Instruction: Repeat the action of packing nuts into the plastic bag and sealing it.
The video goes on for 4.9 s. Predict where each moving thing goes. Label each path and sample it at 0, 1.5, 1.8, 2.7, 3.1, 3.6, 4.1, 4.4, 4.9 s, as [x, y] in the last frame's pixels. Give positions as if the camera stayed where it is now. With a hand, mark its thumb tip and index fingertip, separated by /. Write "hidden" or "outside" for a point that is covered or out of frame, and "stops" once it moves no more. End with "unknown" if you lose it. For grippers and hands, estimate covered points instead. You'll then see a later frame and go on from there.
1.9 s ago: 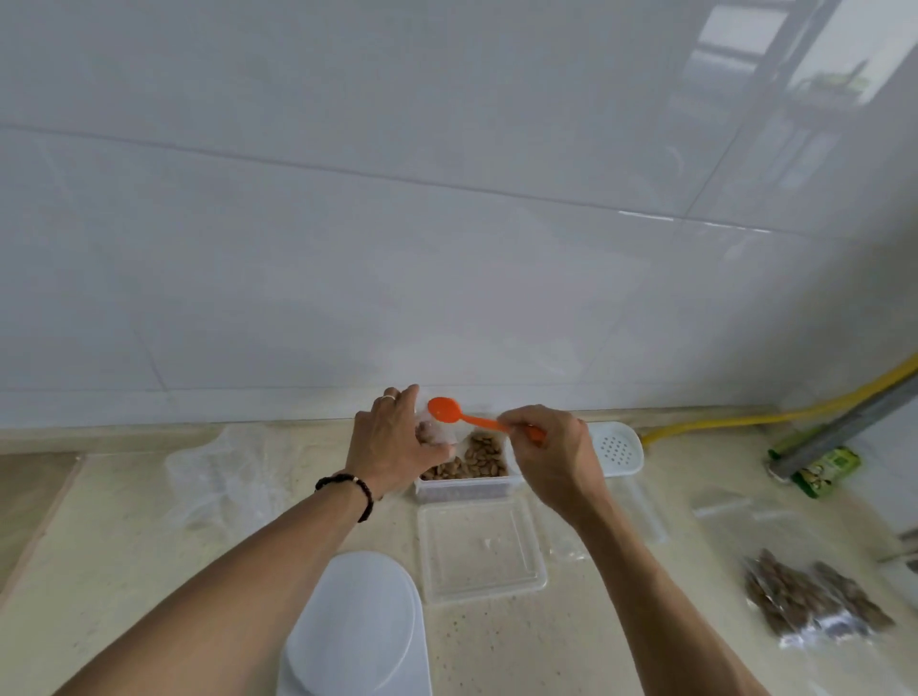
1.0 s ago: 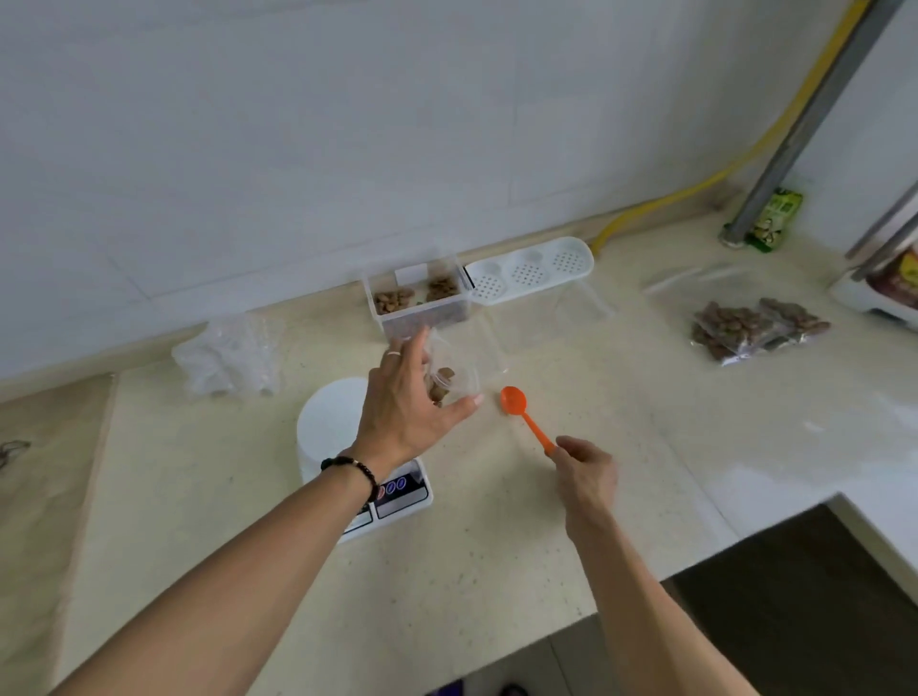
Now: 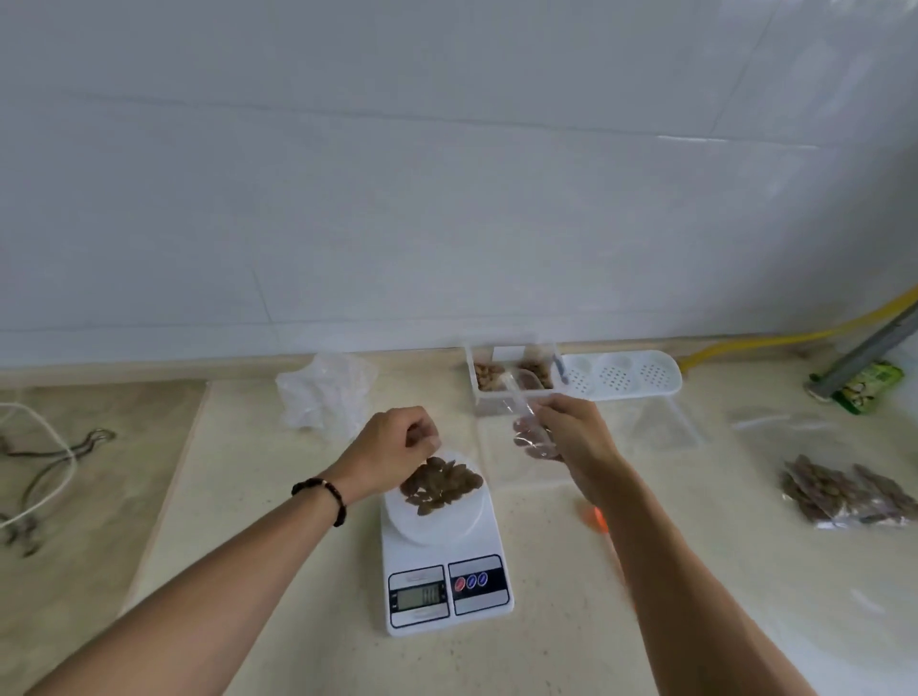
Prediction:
clear zip bag for nuts: [473, 452] [434, 504] [434, 504] [452, 452] [485, 405] [568, 431] [605, 454] [618, 419] [690, 391]
left hand: [436, 438]/[436, 444] [383, 610]/[355, 541] [389, 575]/[365, 507] [469, 400]/[460, 388] [477, 356]/[473, 374] [570, 350]/[579, 365] [641, 354]/[641, 368] [630, 333]/[634, 350] [685, 312]/[690, 332]
right hand: [533, 413]/[520, 420] [479, 528]/[485, 472] [498, 499]/[512, 458] [500, 429]/[499, 432] [533, 374]/[535, 383] [621, 358]/[620, 371] [670, 373]/[669, 388] [689, 345]/[686, 360] [740, 379]/[731, 374]

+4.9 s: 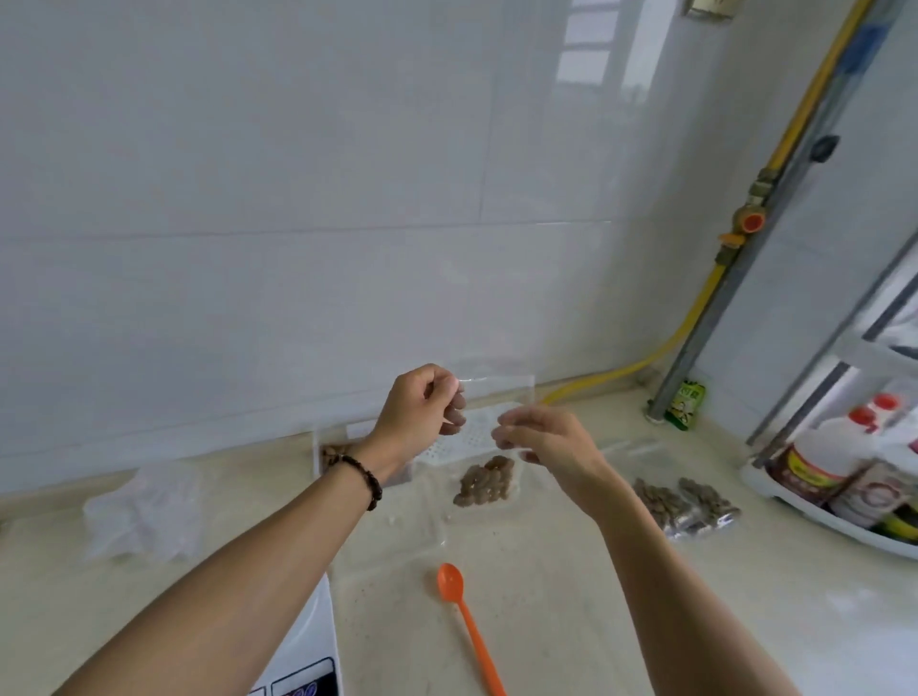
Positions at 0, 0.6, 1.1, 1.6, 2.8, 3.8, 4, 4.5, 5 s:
clear zip bag for nuts: [488, 445] [658, 466] [672, 489] stops
clear zip bag for nuts: hidden hidden hidden hidden [505, 452] [272, 599] stops
left hand: [448, 379]/[457, 395] [628, 417]/[626, 427] [643, 439]/[639, 446] [572, 478]/[561, 450] [483, 446]/[477, 426] [187, 601]/[198, 563] [194, 647]/[189, 611] outside outside
right hand: [503, 431]/[499, 427] [699, 458]/[698, 458] [702, 477]/[697, 471] [613, 445]/[612, 430] [542, 430]/[540, 430] [325, 580]/[340, 559] [342, 598]/[351, 582] outside/[328, 685] outside/[322, 684]

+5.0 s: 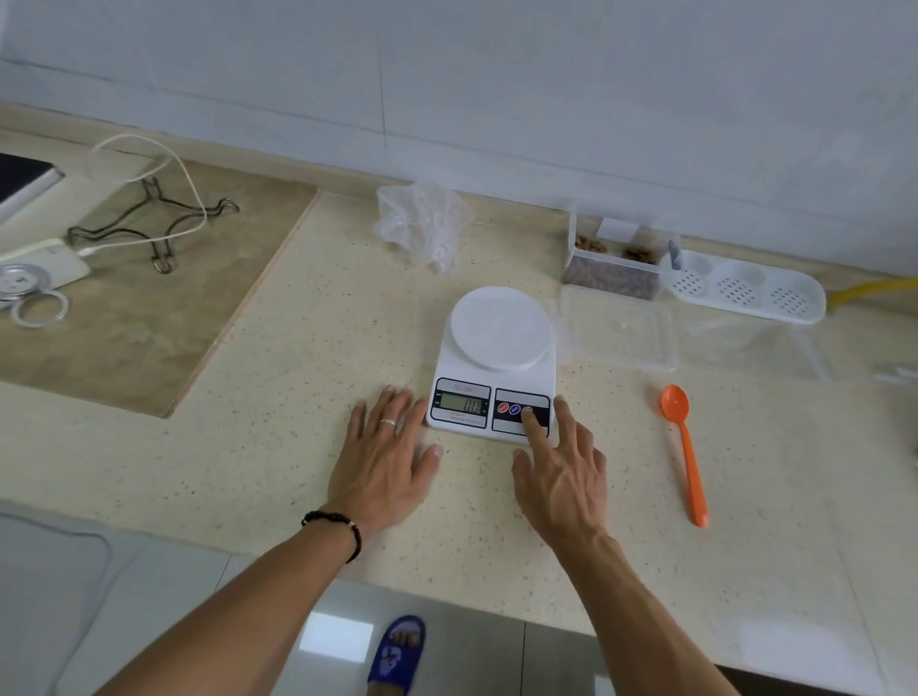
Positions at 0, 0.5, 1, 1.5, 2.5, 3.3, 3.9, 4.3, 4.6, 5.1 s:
orange plastic spoon: [687, 452] [687, 452] [687, 452] [661, 405] [626, 238] [606, 229] [651, 220] [654, 240] [628, 246] [638, 251]
clear zip bag for nuts: [501, 330] [501, 330] [501, 330] [501, 330] [572, 271] [563, 257] [558, 244] [554, 247] [554, 245] [561, 239]
left hand: [434, 445]/[421, 398] [436, 449]/[426, 405] [566, 435]/[556, 394] [547, 364]/[535, 339] [595, 308]/[558, 205] [590, 289]/[574, 204] [577, 255]/[569, 216] [575, 255]/[563, 215] [577, 253]/[566, 211] [583, 252]/[571, 216]
right hand: [523, 456]/[533, 413] [532, 462]/[546, 412] [682, 470]/[699, 444] [667, 428]/[652, 417] [602, 255]/[601, 252] [568, 248]/[577, 254] [659, 250]/[650, 248] [669, 247]/[649, 254] [642, 244]/[626, 243] [658, 255]/[649, 250]

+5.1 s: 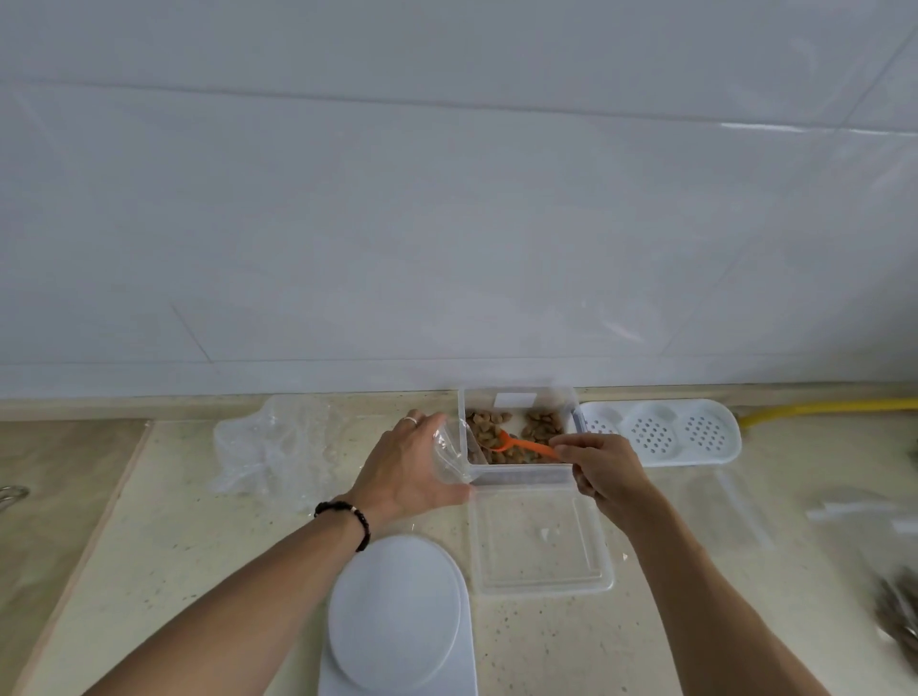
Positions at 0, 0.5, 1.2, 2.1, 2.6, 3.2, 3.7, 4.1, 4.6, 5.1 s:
orange plastic spoon: [539, 449] [539, 446] [569, 428] [551, 421] [535, 434] [554, 445] [548, 439] [536, 422] [569, 424] [527, 447]
clear zip bag for nuts: [449, 459] [469, 452] [457, 450] [462, 442] [481, 450] [456, 450] [461, 445] [475, 443] [464, 446] [454, 443]
left hand: [475, 489]/[454, 433] [509, 472]/[476, 411] [484, 478]/[453, 422] [489, 466]/[455, 405] [512, 469]/[474, 386] [483, 473]/[449, 392] [487, 470]/[452, 391] [502, 466]/[463, 389] [490, 468]/[456, 391] [479, 467]/[445, 391]
right hand: [561, 456]/[550, 452] [562, 442]/[548, 441] [592, 427]/[573, 433] [583, 440]/[566, 429] [562, 432]/[547, 424] [576, 440]/[564, 437] [580, 451]/[571, 445] [566, 420]/[555, 419] [597, 421]/[583, 420] [548, 446]/[538, 442]

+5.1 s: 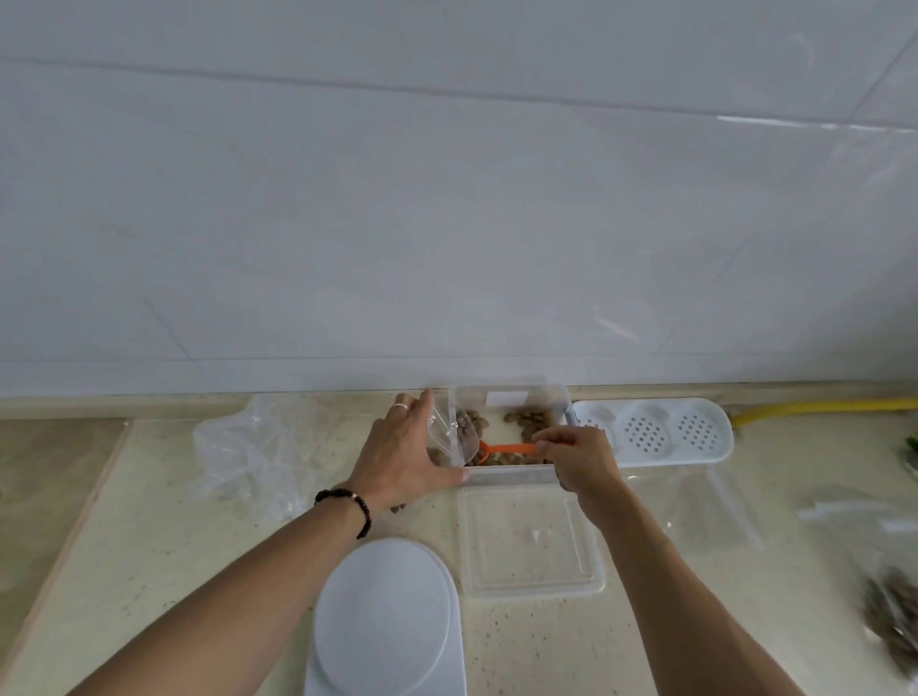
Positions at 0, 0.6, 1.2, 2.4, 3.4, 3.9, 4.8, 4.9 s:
orange plastic spoon: [519, 449] [536, 415] [590, 438] outside outside stops
clear zip bag for nuts: [445, 445] [453, 443] [500, 459] [598, 649] [474, 593] [414, 606] [384, 639] [384, 639]
left hand: [470, 470]/[435, 391] [479, 466]/[439, 382] [545, 493]/[491, 367] outside/[623, 544] [466, 563]/[464, 578] [388, 568]/[398, 549] outside/[292, 652] outside/[294, 648]
right hand: [541, 447]/[530, 442] [571, 429]/[562, 421] [639, 472]/[630, 460] outside [597, 565]/[572, 577] [491, 571]/[496, 569] [446, 670]/[459, 591] [444, 671]/[460, 592]

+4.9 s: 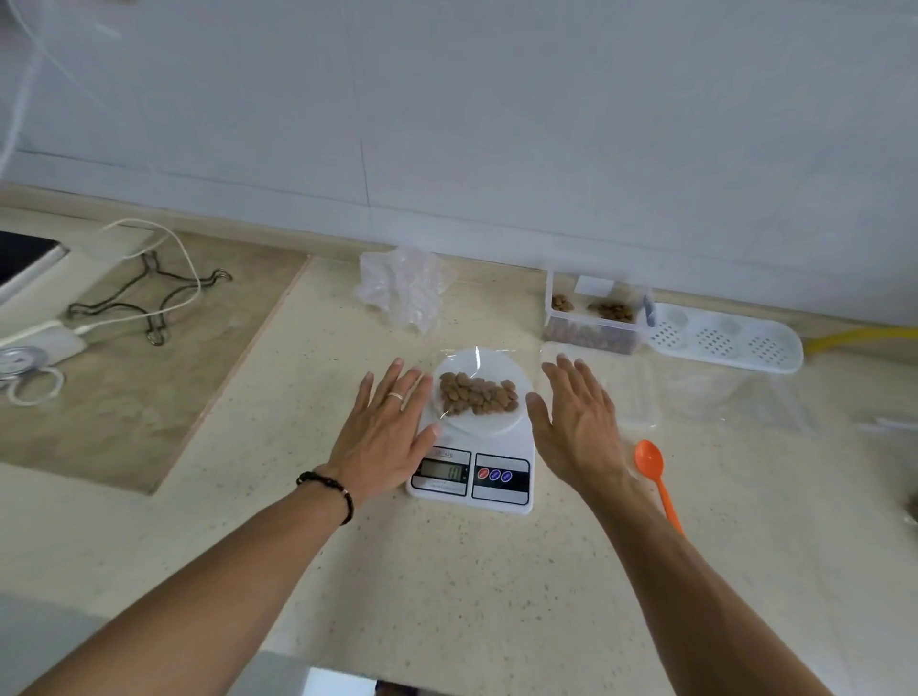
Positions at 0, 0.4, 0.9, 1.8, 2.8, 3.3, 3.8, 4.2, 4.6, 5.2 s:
clear zip bag for nuts: [479, 387] [479, 387] [479, 387] [579, 231] [747, 266] outside outside outside outside outside
left hand: [435, 421]/[423, 378] [460, 392]/[451, 350] [508, 361]/[505, 323] [588, 171]/[585, 182] [749, 187]/[736, 207] outside outside outside outside [730, 422]/[709, 375]
right hand: [532, 390]/[547, 359] [563, 387]/[580, 367] [572, 396]/[582, 390] [646, 198]/[638, 220] [787, 212]/[786, 227] outside outside outside outside [778, 405]/[803, 393]

